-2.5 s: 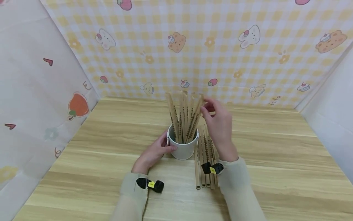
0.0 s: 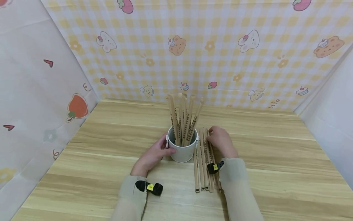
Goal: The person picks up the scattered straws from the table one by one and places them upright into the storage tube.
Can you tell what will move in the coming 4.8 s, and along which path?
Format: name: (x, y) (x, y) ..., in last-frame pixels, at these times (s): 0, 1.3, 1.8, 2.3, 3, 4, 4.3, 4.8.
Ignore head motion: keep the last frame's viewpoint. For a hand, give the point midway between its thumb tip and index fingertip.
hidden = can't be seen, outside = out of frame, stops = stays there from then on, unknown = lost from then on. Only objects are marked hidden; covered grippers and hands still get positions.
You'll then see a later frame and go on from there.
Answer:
brown paper-wrapped straw: (213, 159) (220, 148) (221, 127) (229, 120) (228, 111) (205, 116) (202, 117) (197, 120)
right hand: (208, 135) (214, 123) (219, 109) (237, 98) (245, 95) (212, 101) (206, 104) (200, 109)

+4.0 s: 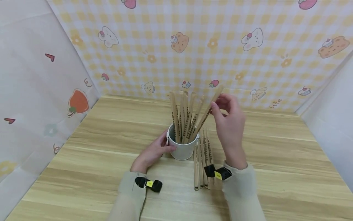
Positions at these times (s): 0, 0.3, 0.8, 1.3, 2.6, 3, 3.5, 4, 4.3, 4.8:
brown paper-wrapped straw: (206, 114) (203, 116) (197, 118) stops
right hand: (213, 100) (207, 102) (201, 107) (199, 108) (207, 126) (205, 132) (206, 133) (209, 135) (208, 136) (206, 137)

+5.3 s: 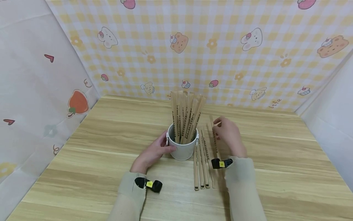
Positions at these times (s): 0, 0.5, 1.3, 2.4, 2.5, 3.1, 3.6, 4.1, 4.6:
brown paper-wrapped straw: (216, 146) (218, 129) (225, 109) (209, 108) (207, 110) (198, 118) (194, 120) stops
right hand: (212, 126) (218, 111) (232, 96) (215, 98) (212, 99) (203, 108) (197, 113) (198, 115) (200, 120)

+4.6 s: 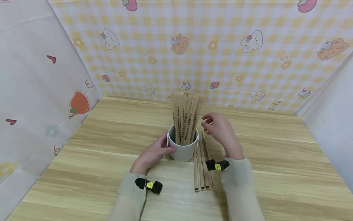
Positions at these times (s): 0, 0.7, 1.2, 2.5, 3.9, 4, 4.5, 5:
brown paper-wrapped straw: (207, 159) (207, 159) (208, 158) (213, 137) (225, 103) (222, 104) (209, 108) (201, 114)
right hand: (201, 121) (204, 130) (202, 134) (211, 119) (234, 91) (231, 92) (216, 95) (207, 100)

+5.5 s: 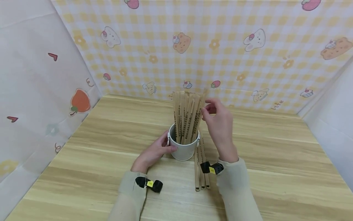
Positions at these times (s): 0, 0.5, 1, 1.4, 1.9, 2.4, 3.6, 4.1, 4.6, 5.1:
brown paper-wrapped straw: (204, 160) (204, 160) (204, 160) (204, 160) (204, 160) (206, 159) (211, 152) (214, 139) (218, 127) (223, 115)
right hand: (202, 105) (201, 108) (207, 112) (204, 124) (201, 130) (199, 136) (207, 127) (213, 114) (220, 104) (230, 98)

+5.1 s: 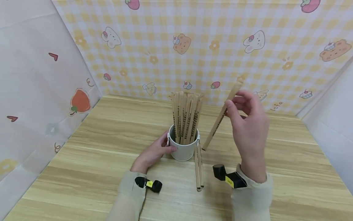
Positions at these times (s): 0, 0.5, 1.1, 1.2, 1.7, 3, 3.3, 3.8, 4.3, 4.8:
brown paper-wrapped straw: (222, 115) (222, 109) (206, 115) (204, 116) (198, 120) stops
right hand: (229, 98) (232, 94) (211, 101) (209, 102) (201, 108) (206, 115) (201, 124) (199, 127) (195, 129) (195, 134)

